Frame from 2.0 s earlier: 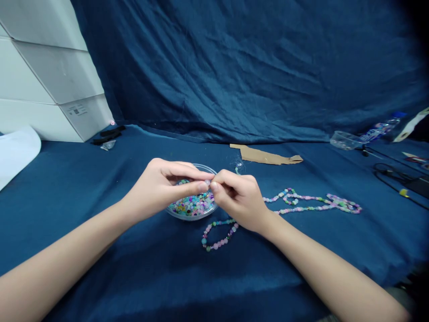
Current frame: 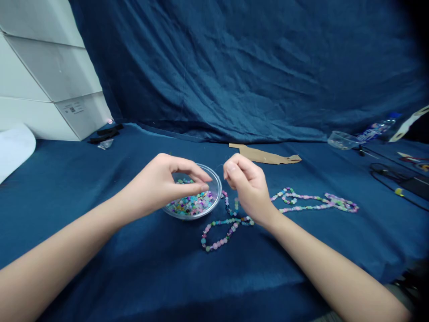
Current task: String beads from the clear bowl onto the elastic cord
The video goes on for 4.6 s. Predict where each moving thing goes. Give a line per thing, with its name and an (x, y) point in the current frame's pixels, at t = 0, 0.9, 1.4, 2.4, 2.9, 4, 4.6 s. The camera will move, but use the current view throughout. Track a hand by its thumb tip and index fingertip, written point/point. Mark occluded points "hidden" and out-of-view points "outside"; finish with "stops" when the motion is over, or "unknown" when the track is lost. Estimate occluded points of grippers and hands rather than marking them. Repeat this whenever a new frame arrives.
left hand: (210, 188)/(211, 185) (211, 198)/(213, 187) (211, 199)/(213, 187) (212, 192)/(214, 177) (193, 209)/(202, 210) (209, 196)/(204, 186) (207, 203)/(205, 187)
right hand: (227, 163)/(227, 180) (214, 187)/(219, 199) (213, 189)/(219, 201) (209, 184)/(218, 200) (212, 179)/(215, 196) (215, 184)/(214, 198) (209, 189)/(216, 203)

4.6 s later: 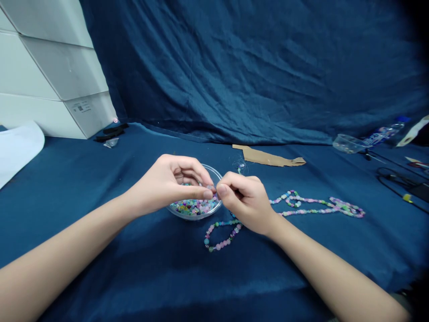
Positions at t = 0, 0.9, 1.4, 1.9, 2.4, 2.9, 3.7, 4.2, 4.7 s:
left hand: (213, 202)/(211, 186) (209, 194)/(212, 193) (216, 194)/(215, 193) (210, 194)/(211, 182) (209, 193)/(212, 180) (211, 190)/(212, 174) (195, 205)/(199, 206) (212, 192)/(213, 182) (212, 193)/(209, 184)
right hand: (215, 189)/(222, 202) (240, 158)/(238, 180) (241, 155)/(239, 176) (222, 183)/(222, 196) (218, 187)/(219, 199) (213, 186)/(214, 197) (234, 160)/(234, 181) (224, 177)/(225, 192) (219, 186)/(218, 196)

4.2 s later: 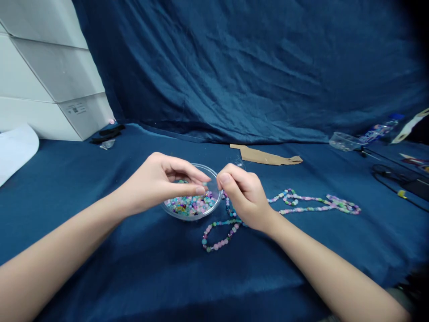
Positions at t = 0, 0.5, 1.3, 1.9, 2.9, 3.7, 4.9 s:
elastic cord strung with pastel beads: (236, 222) (234, 223) (234, 223) (234, 223) (235, 223) (236, 222) (248, 224)
left hand: (207, 193)/(208, 183) (207, 194)/(204, 185) (207, 192)/(207, 184) (206, 196)/(203, 187) (207, 195)/(206, 187) (209, 192)/(204, 172) (144, 115)/(123, 112)
right hand: (219, 178)/(221, 193) (214, 186)/(213, 196) (215, 183)/(216, 195) (213, 188)/(214, 199) (209, 190)/(214, 200) (211, 185)/(204, 188) (245, 160)/(258, 179)

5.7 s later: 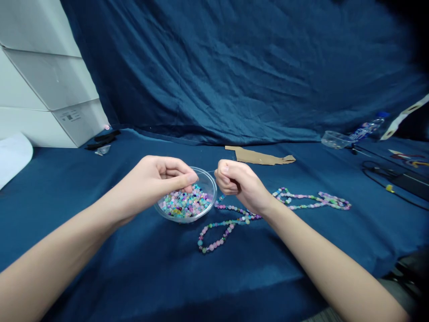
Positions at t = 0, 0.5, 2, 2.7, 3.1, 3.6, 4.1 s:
elastic cord strung with pastel beads: (233, 223) (233, 222) (237, 222) (222, 222) stops
left hand: (201, 181)/(197, 183) (209, 181)/(208, 184) (187, 197)/(187, 204) (200, 197)/(201, 185) (200, 199)/(201, 188) stops
right hand: (218, 170)/(230, 183) (215, 177)/(215, 189) (215, 171)/(220, 187) (215, 168)/(220, 185) (212, 171)/(219, 188) stops

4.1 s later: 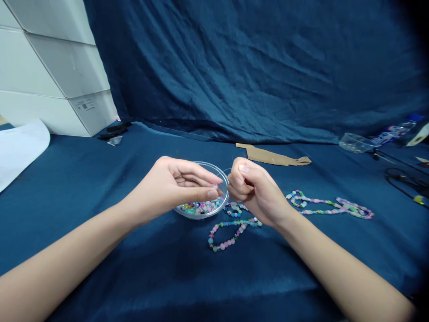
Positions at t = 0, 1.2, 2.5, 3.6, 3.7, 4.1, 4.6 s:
small pink bead: (215, 187) (214, 184) (213, 176) (219, 182) (218, 181) (219, 177) (219, 176)
left hand: (222, 197)/(222, 183) (224, 193)/(222, 180) (217, 180)/(217, 171) (222, 187)/(221, 173) (222, 186)/(219, 175) (222, 184)/(220, 173) (220, 179)/(216, 176)
right hand: (234, 166)/(241, 186) (236, 164)/(243, 182) (238, 165)/(239, 187) (221, 188)/(222, 185) (221, 188)/(222, 186) (221, 183)/(222, 182) (222, 182)/(224, 182)

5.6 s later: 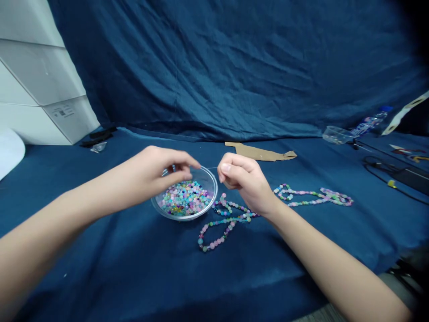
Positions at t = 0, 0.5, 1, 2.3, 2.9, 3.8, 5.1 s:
elastic cord strung with pastel beads: (233, 220) (233, 221) (224, 223) (222, 222) (221, 223) (221, 223) (228, 221)
left hand: (195, 178)/(202, 175) (186, 193)/(180, 200) (193, 199)/(187, 193) (194, 206)/(190, 195) (195, 210)/(193, 193) (196, 208)/(191, 192) (215, 172)/(212, 157)
right hand: (219, 166)/(222, 184) (215, 174)/(221, 190) (214, 177)/(222, 194) (209, 176)/(217, 194) (209, 178)/(218, 196) (208, 178)/(218, 196) (222, 167)/(229, 195)

